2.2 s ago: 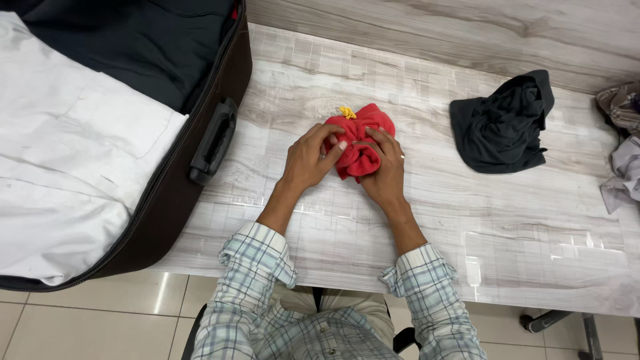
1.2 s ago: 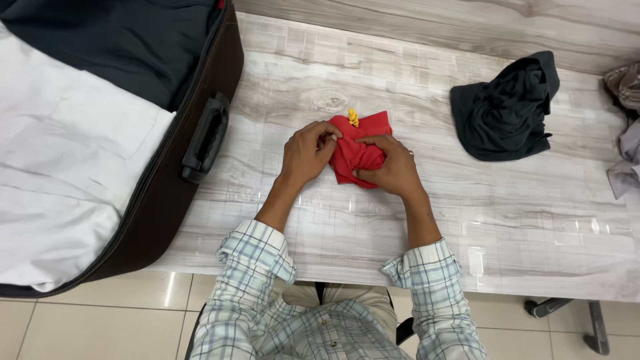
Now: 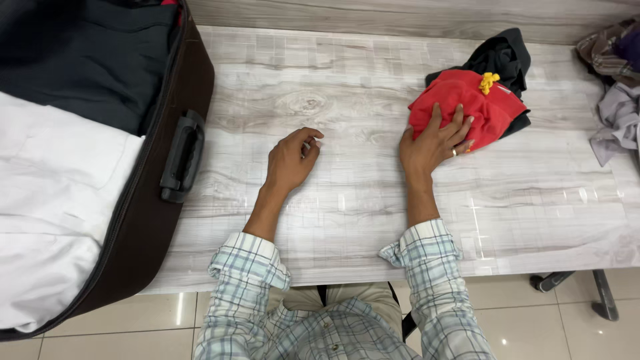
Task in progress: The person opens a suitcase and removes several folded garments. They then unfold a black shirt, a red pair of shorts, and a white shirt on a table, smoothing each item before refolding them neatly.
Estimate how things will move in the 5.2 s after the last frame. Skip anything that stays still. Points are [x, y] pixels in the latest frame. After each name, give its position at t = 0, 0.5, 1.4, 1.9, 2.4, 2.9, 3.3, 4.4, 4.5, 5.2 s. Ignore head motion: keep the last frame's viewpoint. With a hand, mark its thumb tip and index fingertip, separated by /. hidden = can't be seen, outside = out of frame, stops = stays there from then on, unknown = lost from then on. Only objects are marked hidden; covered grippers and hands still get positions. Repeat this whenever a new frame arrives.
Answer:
red shorts with yellow drawstring: [466, 108] [441, 111] stops
white collared shirt: [52, 202] [52, 202] [52, 202] [30, 187] [10, 172] [43, 139] [182, 75] [299, 126] [312, 128] [318, 130]
left hand: [317, 147]/[319, 139] [310, 143]/[309, 124] [158, 146]/[155, 127] [165, 199]/[153, 186] [58, 240]/outside [112, 201]/[50, 168] [246, 138]/[250, 105] [294, 153]/[277, 129] [302, 157]/[294, 133] [317, 160]/[307, 136]
right hand: [411, 128]/[437, 103] [323, 139]/[320, 126] [57, 212]/[52, 159] [35, 213]/[54, 184] [17, 184]/[28, 164] [70, 128]/[51, 109] [268, 80]/[267, 62] [314, 155]/[321, 147] [312, 155]/[326, 154] [333, 131]/[332, 135]

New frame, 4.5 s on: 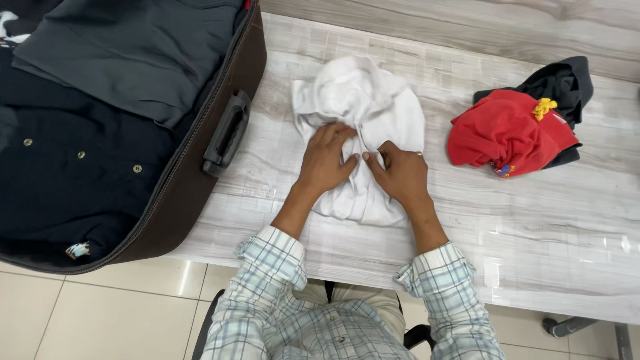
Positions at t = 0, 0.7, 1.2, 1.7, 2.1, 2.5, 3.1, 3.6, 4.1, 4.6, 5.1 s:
white collared shirt: [360, 130] [366, 133] [366, 137] [362, 140] [362, 131] [366, 122] [361, 119] [359, 116] [371, 122] [362, 111] [362, 110]
left hand: [355, 157]/[352, 132] [371, 162]/[365, 137] [368, 166]/[365, 144] [360, 149]/[358, 141] [353, 143]/[349, 125] [375, 172]/[367, 156] [343, 121]/[345, 118] [341, 120]/[348, 123] [340, 119]/[343, 139] [364, 141]/[339, 116] [353, 127]/[340, 115]
right hand: [366, 156]/[379, 157] [392, 136]/[389, 140] [368, 157]/[361, 155] [374, 150]/[390, 128] [369, 156]/[377, 154] [399, 136]/[391, 140] [364, 165]/[391, 121] [400, 135]/[406, 127] [427, 130]/[425, 126] [385, 150]/[402, 120] [414, 133]/[408, 133]

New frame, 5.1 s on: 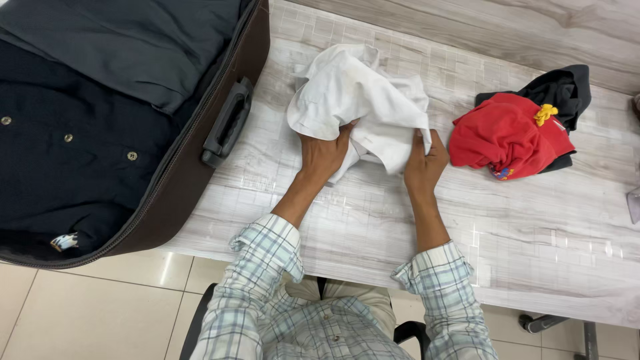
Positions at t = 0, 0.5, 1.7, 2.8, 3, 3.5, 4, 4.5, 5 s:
white collared shirt: [364, 105] [365, 115] [382, 119] [365, 139] [368, 147] [374, 144] [378, 147] [371, 146] [369, 146]
left hand: [357, 122]/[344, 109] [366, 148]/[360, 127] [349, 127]/[338, 104] [341, 118]/[341, 103] [354, 128]/[355, 114] [302, 102]/[290, 91] [372, 167]/[362, 150] [351, 137]/[328, 90] [344, 126]/[318, 82]
right hand: [417, 131]/[411, 130] [416, 144]/[390, 162] [440, 140]/[443, 126] [405, 133]/[425, 128] [385, 155]/[408, 143] [430, 136]/[442, 136] [381, 153]/[386, 136] [383, 147]/[412, 117] [406, 144]/[415, 113]

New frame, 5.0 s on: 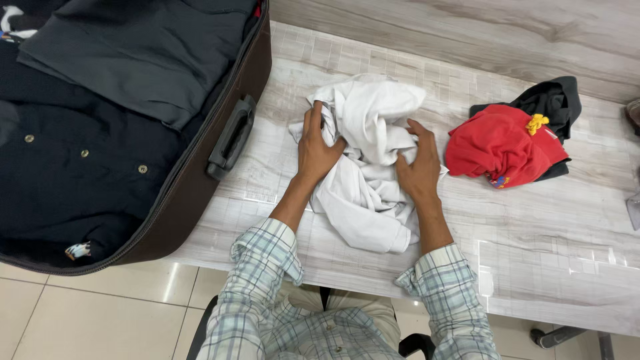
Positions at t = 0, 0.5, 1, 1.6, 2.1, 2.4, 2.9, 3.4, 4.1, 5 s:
left hand: [344, 139]/[318, 98] [342, 138]/[330, 109] [349, 143]/[344, 119] [352, 147]/[340, 100] [350, 146]/[336, 96] [370, 167]/[367, 119] [352, 130]/[347, 126] [310, 110]/[320, 102] [338, 131]/[331, 99] [350, 147]/[358, 131]
right hand: [403, 155]/[411, 125] [437, 140]/[423, 144] [436, 143]/[433, 131] [459, 139]/[448, 118] [423, 134]/[417, 138] [412, 135]/[401, 151] [383, 150]/[386, 157] [398, 143]/[393, 136] [380, 160]/[384, 152] [421, 135]/[424, 126]

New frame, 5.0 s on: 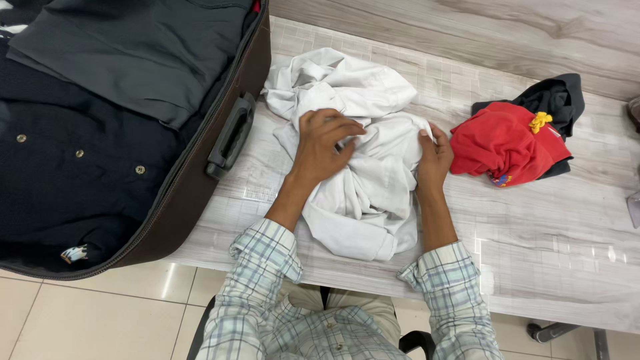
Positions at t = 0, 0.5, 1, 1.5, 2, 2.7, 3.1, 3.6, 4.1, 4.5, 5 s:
white collared shirt: [358, 152] [348, 144] [347, 144] [357, 142] [358, 142] [359, 143] [359, 141] [361, 141] [361, 139] [361, 137] [366, 129]
left hand: [351, 145]/[359, 129] [337, 125]/[337, 116] [322, 120]/[325, 118] [341, 143]/[350, 111] [334, 140]/[350, 113] [348, 139]/[343, 109] [343, 140]/[343, 106] [347, 141]/[346, 110] [341, 141]/[350, 108] [353, 141]/[346, 95] [351, 153]/[352, 131]
right hand: [423, 133]/[426, 123] [377, 158]/[384, 147] [381, 156]/[389, 173] [405, 141]/[431, 121] [402, 141]/[413, 129] [393, 155]/[412, 124] [439, 139]/[444, 130] [457, 133]/[465, 117] [424, 138]/[468, 118] [375, 158]/[380, 160] [405, 145]/[425, 123]

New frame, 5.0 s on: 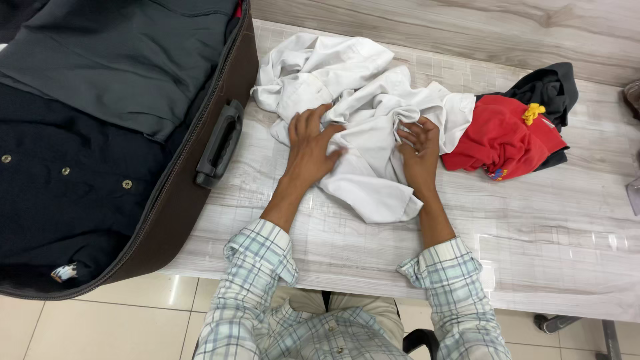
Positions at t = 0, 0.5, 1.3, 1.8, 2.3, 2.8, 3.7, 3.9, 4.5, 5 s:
white collared shirt: [358, 128] [358, 121] [360, 126] [362, 129] [361, 135] [356, 136] [356, 142] [355, 143] stops
left hand: [344, 153]/[343, 131] [324, 123]/[321, 103] [335, 153]/[336, 111] [337, 141]/[341, 121] [313, 114]/[325, 105] [320, 141]/[328, 116] [329, 142]/[316, 117] [323, 135]/[322, 116] [324, 130]/[320, 115] [327, 141]/[330, 125]
right hand: [398, 142]/[417, 118] [409, 139]/[426, 120] [444, 134]/[453, 135] [367, 177]/[371, 161] [365, 236]/[342, 215] [357, 168]/[362, 144] [369, 150]/[376, 142] [372, 148]/[375, 142] [370, 163]/[367, 157] [377, 160]/[391, 141]

